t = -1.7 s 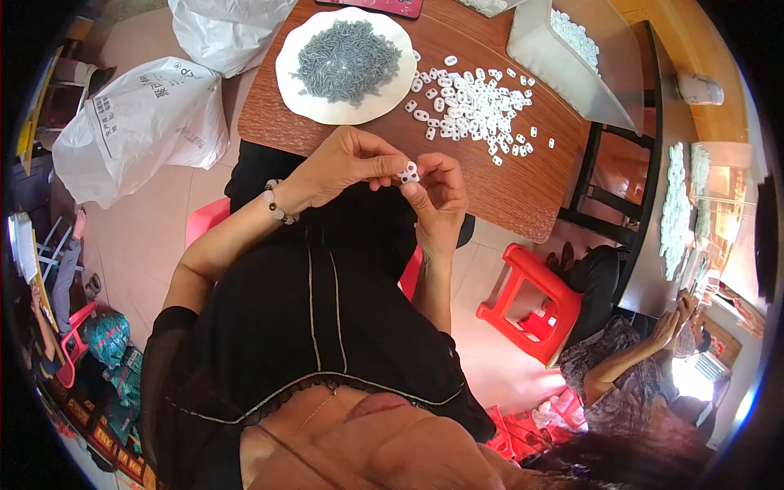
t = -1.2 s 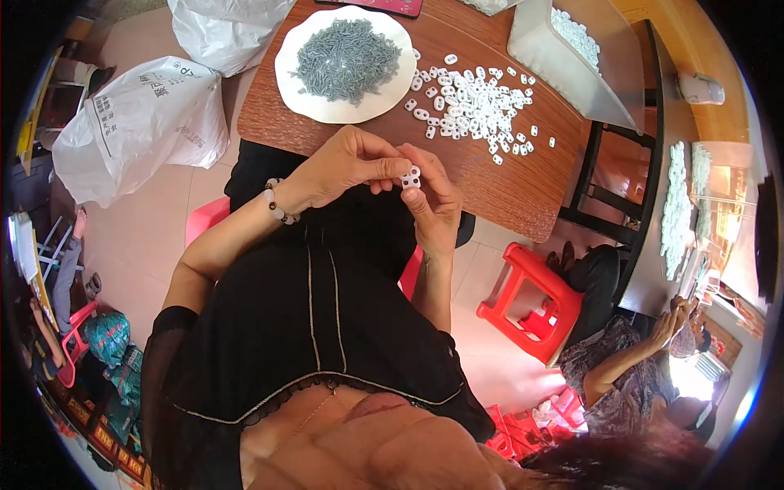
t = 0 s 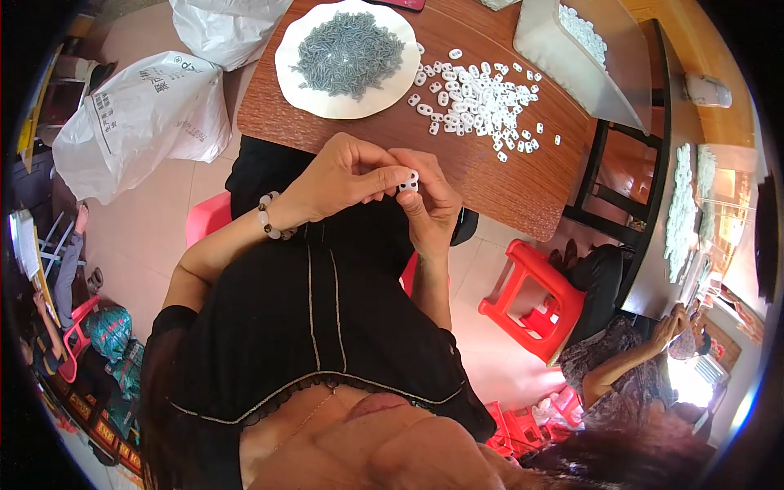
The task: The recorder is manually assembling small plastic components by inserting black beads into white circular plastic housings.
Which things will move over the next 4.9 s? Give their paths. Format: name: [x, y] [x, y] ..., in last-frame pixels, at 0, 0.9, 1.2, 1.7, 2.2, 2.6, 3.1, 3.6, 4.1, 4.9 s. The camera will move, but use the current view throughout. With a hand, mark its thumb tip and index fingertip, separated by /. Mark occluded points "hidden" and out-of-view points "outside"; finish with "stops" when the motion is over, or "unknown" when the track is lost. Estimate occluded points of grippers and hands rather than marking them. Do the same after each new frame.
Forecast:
white plastic two-hole cord lock: [409, 183] [413, 186] [412, 186] [417, 173] [412, 171] [455, 171] [480, 167] [479, 165] [480, 167] [642, 77]
left hand: [406, 175]/[407, 184] [405, 182]/[409, 191] [403, 182]/[406, 194] [405, 165]/[411, 181] [404, 165]/[408, 177] [449, 163]/[447, 179] [480, 157]/[461, 176] [478, 156]/[466, 174] [476, 159]/[469, 175] [257, 17]/[269, 14]
right hand: [399, 193]/[401, 156] [401, 195]/[397, 165] [397, 189]/[396, 166] [413, 182]/[407, 150] [410, 186]/[406, 146] [456, 183]/[445, 148] [476, 175]/[480, 146] [476, 171]/[480, 145] [476, 169]/[474, 149] [631, 71]/[640, 70]

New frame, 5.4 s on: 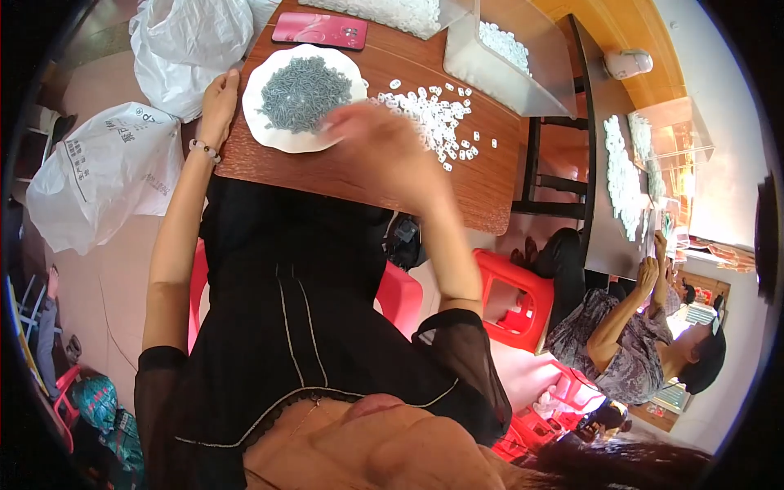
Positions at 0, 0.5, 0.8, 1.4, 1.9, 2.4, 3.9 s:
left hand: [234, 72]/[242, 76] [236, 72]/[242, 80] [235, 74]/[241, 81] [235, 74]/[241, 81] [235, 77]/[238, 76] [303, 112]/[302, 99] [336, 116]/[340, 108]
right hand: [342, 136]/[332, 130] [164, 348]/[152, 317] [175, 341]/[166, 306] [192, 316]/[185, 306] [409, 151]/[407, 143] [395, 145]/[392, 137] [363, 127]/[360, 122]

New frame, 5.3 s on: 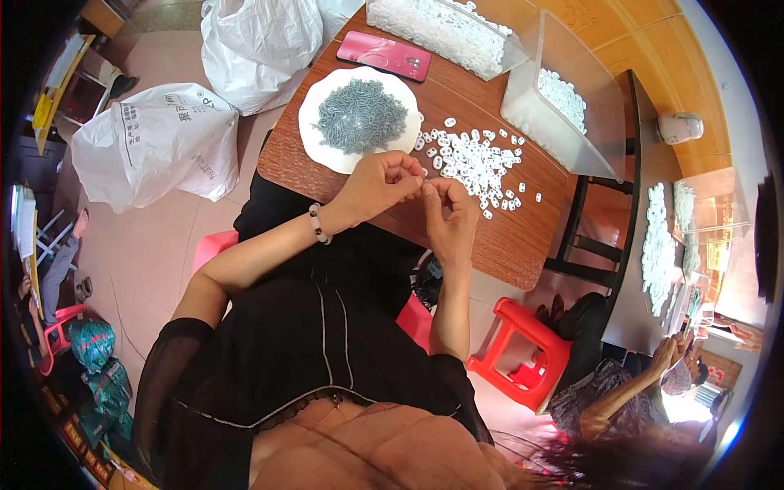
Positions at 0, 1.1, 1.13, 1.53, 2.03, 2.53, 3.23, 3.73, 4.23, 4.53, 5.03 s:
white plastic cord lock insert: [425, 180] [430, 207] [431, 206] [428, 203] [423, 203] [417, 207] [410, 208] [413, 208] [409, 209] [408, 207] [417, 204]
left hand: [420, 181]/[419, 180] [405, 195]/[403, 202] [405, 196]/[404, 204] [401, 204]/[402, 206] [402, 197]/[403, 200] [403, 205]/[404, 206] [404, 208]/[402, 210] [397, 202]/[399, 206] [399, 204]/[400, 207] [401, 203]/[402, 204] [391, 196]/[400, 197]
right hand: [428, 187]/[427, 189] [426, 210]/[428, 201] [426, 209]/[427, 201] [431, 203]/[426, 200] [427, 205]/[422, 210] [420, 211]/[419, 214] [414, 213]/[415, 215] [417, 208]/[413, 215] [414, 210]/[411, 216] [412, 208]/[409, 215] [421, 206]/[417, 213]

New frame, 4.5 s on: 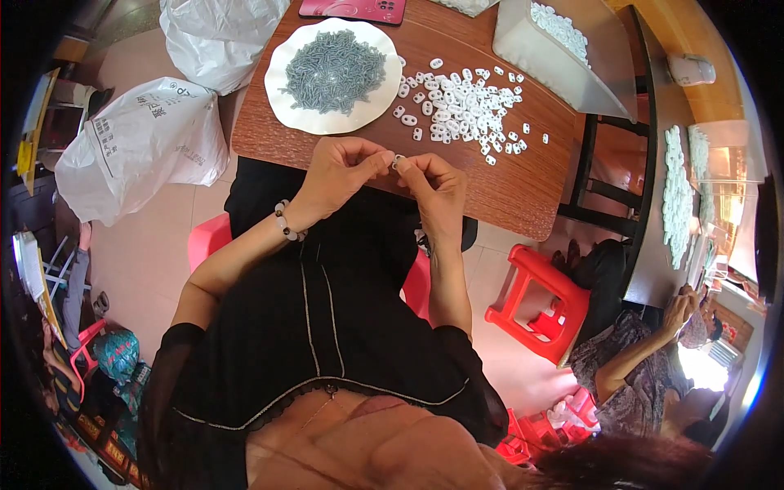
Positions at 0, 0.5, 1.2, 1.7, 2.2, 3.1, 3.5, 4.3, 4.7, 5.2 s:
white plastic cord lock insert: [398, 162] [407, 157] [408, 161] [405, 161] [403, 161] [479, 155] [476, 155] [437, 158] [426, 161] [421, 159]
white oval plastic housing: hidden hidden hidden hidden hidden hidden [432, 121] [407, 141] [404, 149] [410, 161]
small metal spring: [393, 162] [399, 154] [402, 159] [399, 160] [399, 160] hidden hidden hidden [417, 158] hidden
left hand: [389, 158]/[391, 159] [376, 152]/[388, 152] [395, 158]/[396, 160] [394, 158]/[397, 160] [393, 159]/[395, 160] [439, 133]/[441, 122] [435, 122]/[431, 122] [403, 145]/[410, 133] [398, 153]/[407, 142] [402, 157]/[410, 149]
right hand: [402, 163]/[400, 170] [413, 159]/[409, 167] [413, 162]/[410, 169] [411, 162]/[408, 170] [408, 164]/[404, 169] [484, 161]/[476, 162] [481, 161]/[471, 162] [444, 162]/[436, 165] [431, 162]/[425, 165] [427, 161]/[421, 164]

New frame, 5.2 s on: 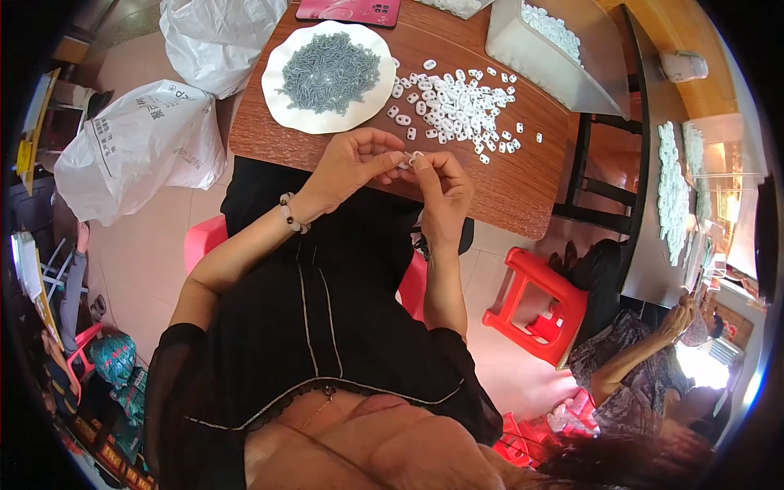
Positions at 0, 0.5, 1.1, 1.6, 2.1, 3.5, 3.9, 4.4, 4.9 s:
white plastic cord lock insert: [415, 158] [405, 159] [412, 163] [410, 164] [409, 163] [403, 185] [402, 190] [399, 194] hidden
white oval plastic housing: [404, 160] [401, 155] [392, 152] [394, 154] [394, 154] [402, 178] [401, 183] [398, 189] [406, 186]
left hand: [397, 155]/[404, 149] [398, 155]/[410, 152] [382, 148]/[394, 150] [385, 150]/[395, 150] [386, 153]/[395, 150] [390, 171]/[396, 181] [396, 180]/[395, 190] [392, 187]/[392, 198] [398, 185]/[397, 197]
right hand: [421, 159]/[415, 163] [409, 165]/[404, 166] [416, 164]/[412, 169] [413, 164]/[413, 171] [413, 164]/[410, 171] [394, 196]/[397, 163] [390, 202]/[391, 162] [387, 203]/[385, 171] [393, 196]/[392, 170]

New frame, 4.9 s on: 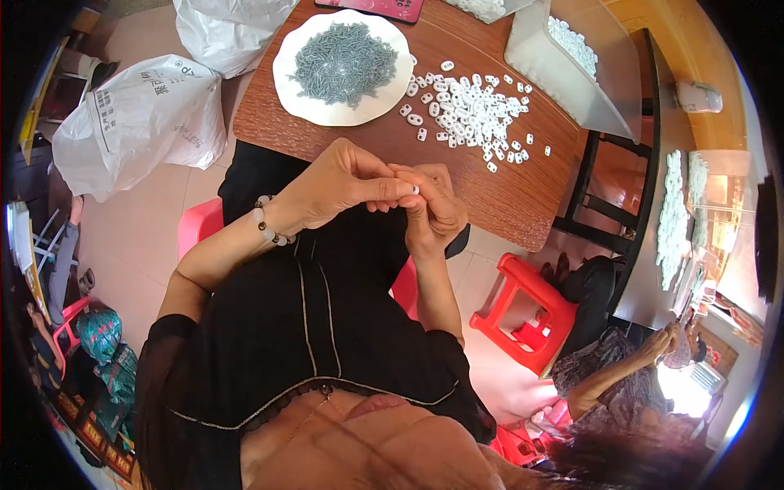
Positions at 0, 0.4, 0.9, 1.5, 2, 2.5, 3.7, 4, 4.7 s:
white oval plastic housing: [414, 190] [423, 172] [421, 173] [425, 172] [437, 167] [436, 160] [626, 62] hidden hidden
left hand: [407, 189]/[404, 200] [417, 164]/[416, 178] [416, 165]/[414, 180] [415, 165]/[418, 178] [431, 160]/[432, 173] [427, 152]/[431, 167] [410, 150]/[415, 168] [408, 153]/[411, 170] unknown
right hand: [400, 199]/[401, 172] [421, 190]/[415, 149] [415, 184]/[412, 153] [419, 184]/[415, 150] [431, 181]/[429, 144] [427, 170]/[429, 141] [614, 54]/[630, 59] [592, 72]/[593, 71] [453, 132]/[455, 118]

